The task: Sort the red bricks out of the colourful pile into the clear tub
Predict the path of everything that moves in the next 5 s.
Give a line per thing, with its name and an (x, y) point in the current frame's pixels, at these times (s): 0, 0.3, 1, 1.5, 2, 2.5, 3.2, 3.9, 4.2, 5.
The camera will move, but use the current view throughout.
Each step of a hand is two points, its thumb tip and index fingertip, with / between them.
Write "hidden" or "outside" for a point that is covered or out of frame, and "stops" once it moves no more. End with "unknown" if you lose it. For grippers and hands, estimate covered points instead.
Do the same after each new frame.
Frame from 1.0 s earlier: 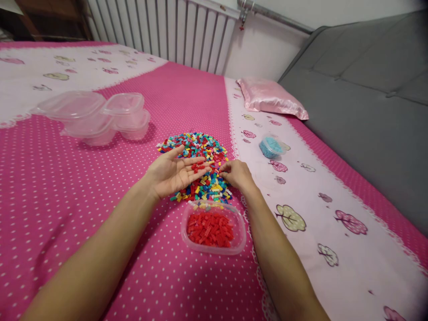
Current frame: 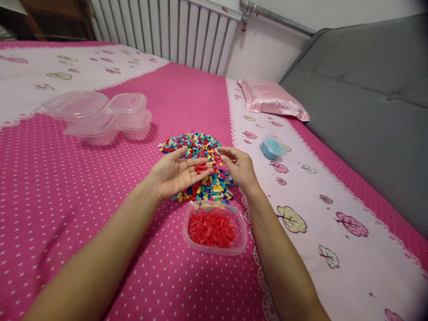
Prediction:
right hand: (221, 156)/(215, 149) (221, 168)/(213, 162) (226, 167)/(215, 164) (227, 167)/(220, 167) (222, 158)/(216, 156) (220, 159)/(214, 154) (228, 171)/(223, 169) (216, 157)/(211, 154) (214, 159)/(206, 148) (225, 169)/(222, 165)

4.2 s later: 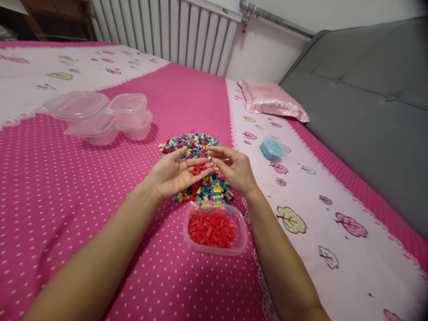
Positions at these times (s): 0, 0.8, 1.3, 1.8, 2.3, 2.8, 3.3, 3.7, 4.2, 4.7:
small bunch of red bricks: (199, 169) (197, 168) (198, 170) (198, 168) (209, 171) hidden hidden hidden hidden hidden
left hand: (189, 150)/(205, 155) (188, 149)/(204, 158) (188, 150)/(206, 156) (188, 148)/(204, 154) (210, 175)/(220, 168) (228, 230)/(245, 232) (219, 197)/(232, 196) (196, 171)/(198, 168) (210, 202)/(215, 185) (194, 179)/(203, 171)
right hand: (214, 160)/(207, 149) (225, 170)/(222, 165) (212, 160)/(207, 152) (219, 153)/(215, 148) (223, 158)/(219, 154) (220, 161)/(216, 157) (219, 165)/(216, 163) (215, 190)/(214, 176) (213, 201)/(212, 174) (215, 186)/(217, 169)

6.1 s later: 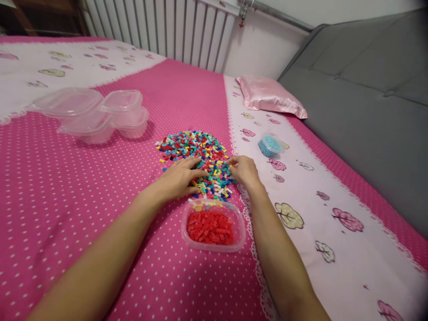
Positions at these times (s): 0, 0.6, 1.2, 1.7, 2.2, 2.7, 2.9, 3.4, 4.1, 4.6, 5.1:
left hand: (199, 190)/(207, 176) (194, 175)/(199, 169) (201, 203)/(206, 166) (196, 170)/(198, 159) (202, 209)/(209, 169) (196, 172)/(194, 158) (192, 158)/(193, 154) (178, 142)/(193, 145) (185, 149)/(201, 155) (179, 148)/(195, 150) (179, 148)/(194, 151)
right hand: (231, 168)/(226, 164) (220, 179)/(218, 171) (208, 202)/(207, 175) (214, 173)/(216, 160) (224, 209)/(218, 178) (221, 179)/(223, 168) (217, 169)/(216, 164) (218, 167)/(215, 166) (218, 158)/(213, 154) (212, 169)/(206, 165) (213, 171)/(210, 169)

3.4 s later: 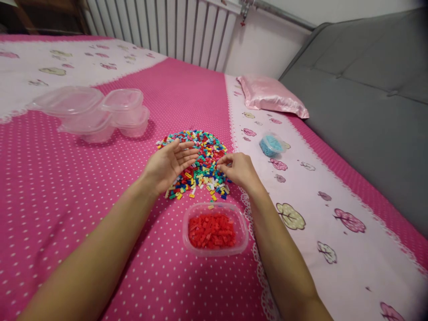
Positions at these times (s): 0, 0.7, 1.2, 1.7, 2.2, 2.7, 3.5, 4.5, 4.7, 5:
small bunch of red bricks: hidden (190, 165) (184, 164) (183, 164) (189, 166) (180, 161) (183, 160) (196, 167) (190, 163) (186, 162)
left hand: (179, 141)/(194, 144) (186, 148)/(202, 155) (180, 147)/(196, 150) (180, 147)/(195, 151) (185, 148)/(203, 153) (176, 143)/(189, 143) (177, 146)/(191, 146) (187, 148)/(206, 156) (181, 145)/(198, 150) (178, 145)/(192, 147)
right hand: (219, 166)/(216, 166) (220, 157)/(214, 154) (213, 168)/(207, 164) (214, 170)/(211, 169) (204, 161)/(201, 158) (214, 163)/(206, 159) (217, 168)/(214, 167) (213, 154)/(207, 151) (218, 159)/(213, 156) (214, 171)/(213, 169)

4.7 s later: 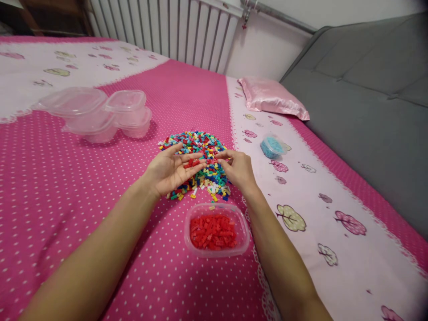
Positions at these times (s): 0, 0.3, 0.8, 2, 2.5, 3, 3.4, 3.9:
right hand: (219, 160)/(214, 157) (216, 172)/(214, 170) (214, 170)/(213, 172) (214, 155)/(209, 152) (213, 172)/(206, 166) (213, 173)/(208, 170) (211, 171)/(207, 169) (212, 159)/(210, 157)

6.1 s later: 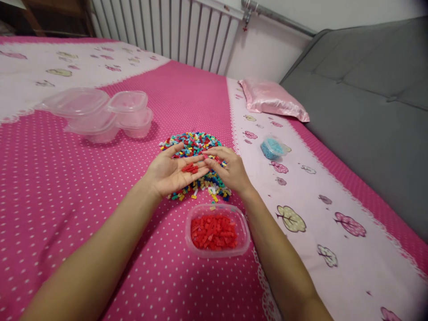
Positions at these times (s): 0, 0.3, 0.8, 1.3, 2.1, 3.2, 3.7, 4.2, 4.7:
left hand: (187, 147)/(206, 155) (184, 148)/(199, 154) (182, 150)/(193, 151) (183, 149)/(193, 151) (188, 150)/(204, 156) (183, 151)/(195, 151) (188, 149)/(203, 154) stops
right hand: (207, 159)/(201, 154) (223, 152)/(218, 147) (218, 167)/(214, 163) (224, 166)/(217, 164) (209, 158)/(204, 156) (213, 167)/(208, 165) (213, 155)/(209, 153) (202, 169)/(195, 166) (204, 161)/(203, 159)

